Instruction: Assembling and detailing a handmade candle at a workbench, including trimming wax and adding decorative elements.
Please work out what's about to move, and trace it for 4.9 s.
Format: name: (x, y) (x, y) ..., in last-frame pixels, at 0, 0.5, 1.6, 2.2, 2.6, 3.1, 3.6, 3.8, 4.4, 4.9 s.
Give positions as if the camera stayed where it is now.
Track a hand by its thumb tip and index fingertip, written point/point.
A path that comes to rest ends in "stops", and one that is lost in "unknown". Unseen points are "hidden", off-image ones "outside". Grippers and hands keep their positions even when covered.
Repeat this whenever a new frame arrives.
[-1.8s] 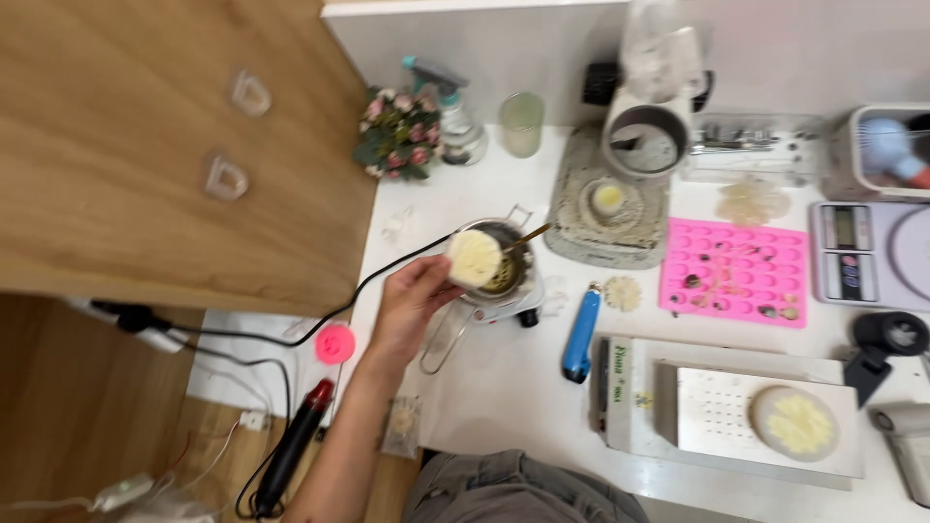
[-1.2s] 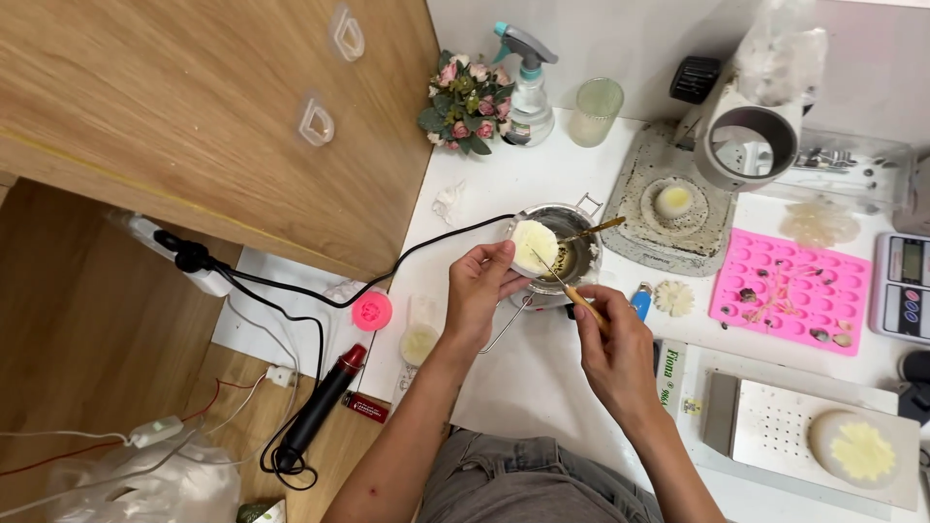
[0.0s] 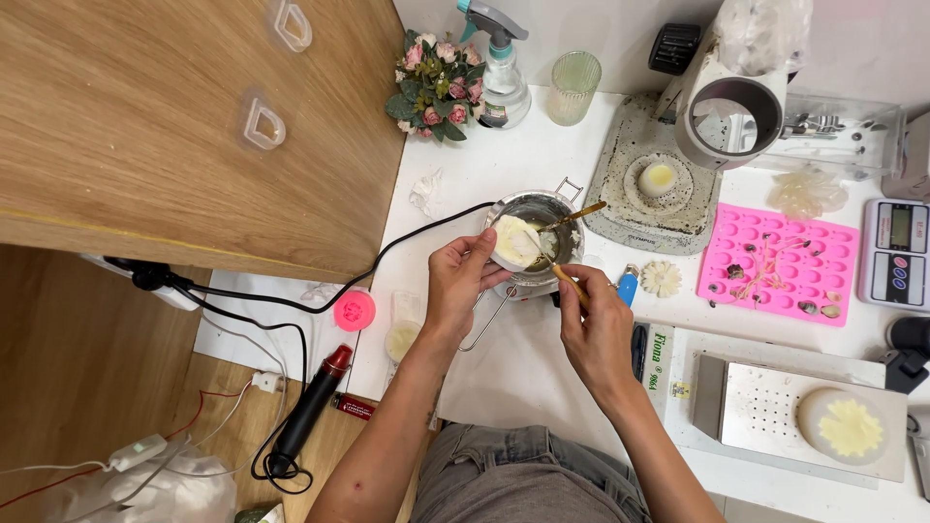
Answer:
wooden-handled scraping tool: (559, 273) (556, 284) (564, 282) (577, 280) (554, 296) (564, 288) (561, 292) (567, 286) (559, 289) (559, 285)
right hand: (562, 283)/(566, 270) (564, 291)/(566, 281) (573, 288)/(567, 283) (585, 286)/(579, 283) (557, 299)/(560, 298) (568, 293)/(568, 292) stops

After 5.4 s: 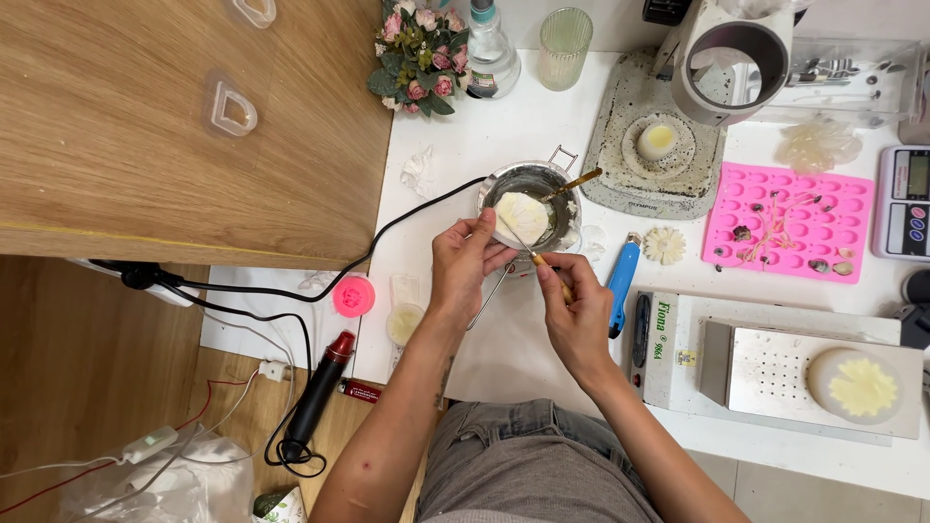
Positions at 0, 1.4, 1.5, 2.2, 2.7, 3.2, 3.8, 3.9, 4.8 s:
white silicone mold filled with wax: (520, 219) (512, 225) (515, 224) (511, 227) (507, 228) (503, 224) stops
wooden-handled scraping tool: (538, 260) (570, 257) (554, 255) (553, 255) (557, 256) (560, 258) (557, 257) (553, 255) (546, 259)
right hand: (543, 269)/(544, 261) (565, 254)/(566, 256) (557, 255)/(558, 254) (555, 257)/(556, 256) (557, 256)/(559, 259) (558, 260)/(558, 263) (555, 260)/(556, 261) (556, 256)/(558, 256) (548, 262)/(552, 260)

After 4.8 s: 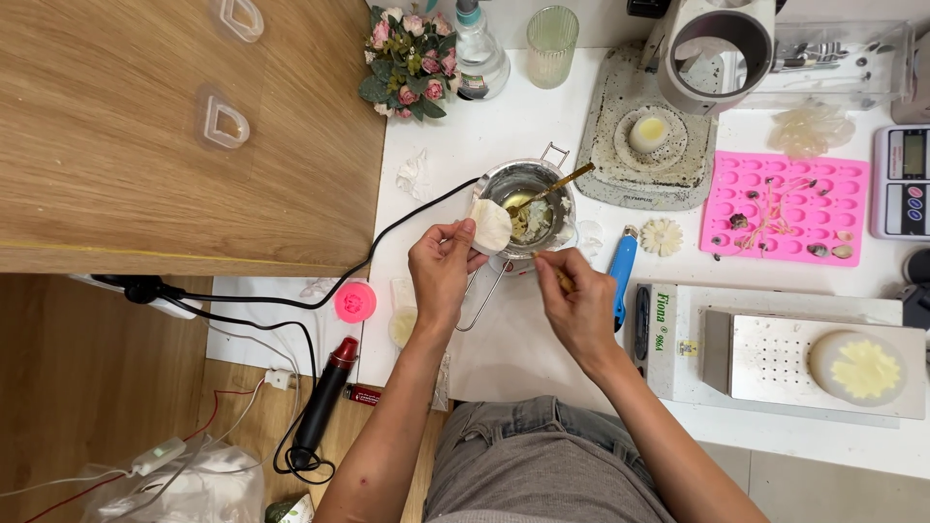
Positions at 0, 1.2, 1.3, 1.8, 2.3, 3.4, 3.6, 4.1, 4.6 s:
white silicone mold filled with wax: (490, 227) (489, 209) (489, 209) (490, 210) (503, 225) (507, 236) stops
wooden-handled scraping tool: (538, 259) (535, 263) (542, 261) (544, 256) (542, 253) (550, 254) (541, 259) (547, 258) (559, 253)
left hand: (467, 220)/(473, 228) (478, 224)/(478, 225) (478, 224)/(477, 225) (470, 221)/(474, 226) (463, 210)/(480, 223) (474, 215)/(490, 229) stops
right hand: (540, 261)/(544, 259) (536, 262)/(538, 263) (540, 259)/(543, 259) (543, 258)/(544, 256) (547, 261)/(546, 245) (553, 261)/(548, 255) (547, 265)/(545, 257) (551, 263)/(549, 257) (561, 258)/(558, 253)

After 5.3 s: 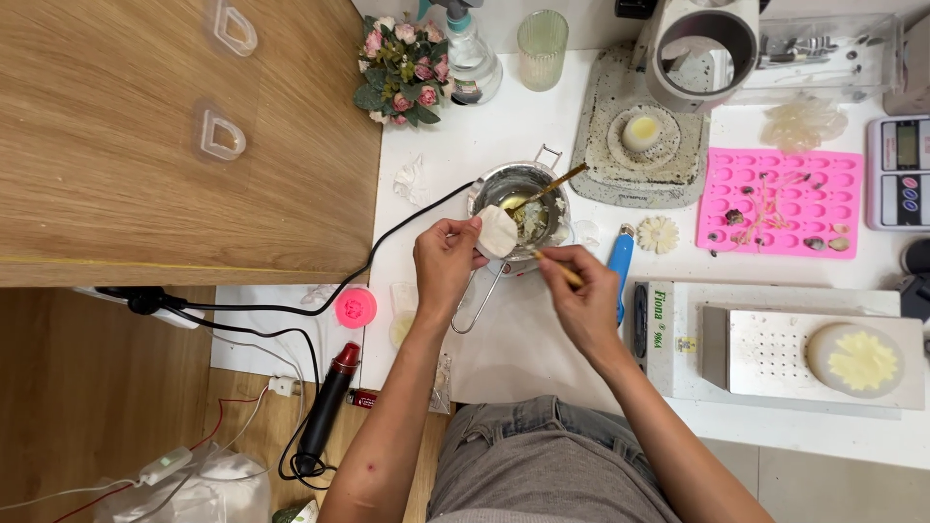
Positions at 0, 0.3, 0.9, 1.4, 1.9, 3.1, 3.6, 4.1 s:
white silicone mold filled with wax: (494, 232) (492, 217) (498, 222) (497, 216) (505, 206) (495, 212) stops
wooden-handled scraping tool: (542, 257) (535, 257) (547, 249) (570, 242) (556, 254) (557, 255) (534, 253) (554, 255)
left hand: (476, 218)/(478, 233) (467, 222)/(473, 225) (478, 224)/(491, 203) (498, 218)/(492, 184) (515, 235)/(492, 185) (508, 240)/(476, 205) (506, 240)/(473, 214) (508, 242)/(473, 214)
right hand: (548, 261)/(546, 255) (541, 262)/(540, 256) (548, 254)/(546, 245) (570, 247)/(569, 238) (560, 258)/(560, 251) (551, 256)/(552, 251) (542, 260)/(538, 251) (554, 257)/(551, 252)

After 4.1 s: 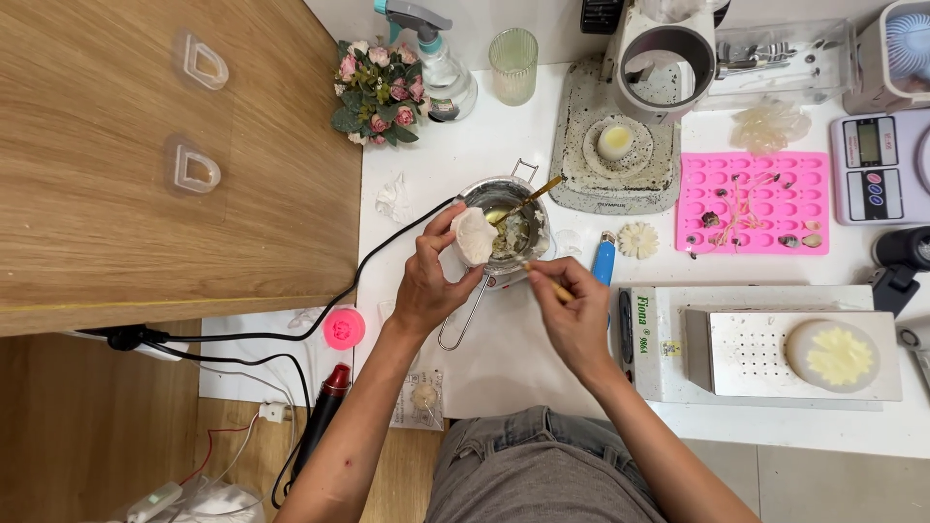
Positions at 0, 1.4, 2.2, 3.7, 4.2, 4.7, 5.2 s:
wooden-handled scraping tool: (533, 272) (525, 267) (524, 258) (550, 275) (548, 272) (550, 274) (554, 266)
right hand: (533, 274)/(530, 269) (525, 268)/(524, 263) (528, 264)/(525, 256) (549, 272)/(543, 270) (548, 269)/(543, 268) (553, 269)/(547, 267) (555, 265)/(550, 265)

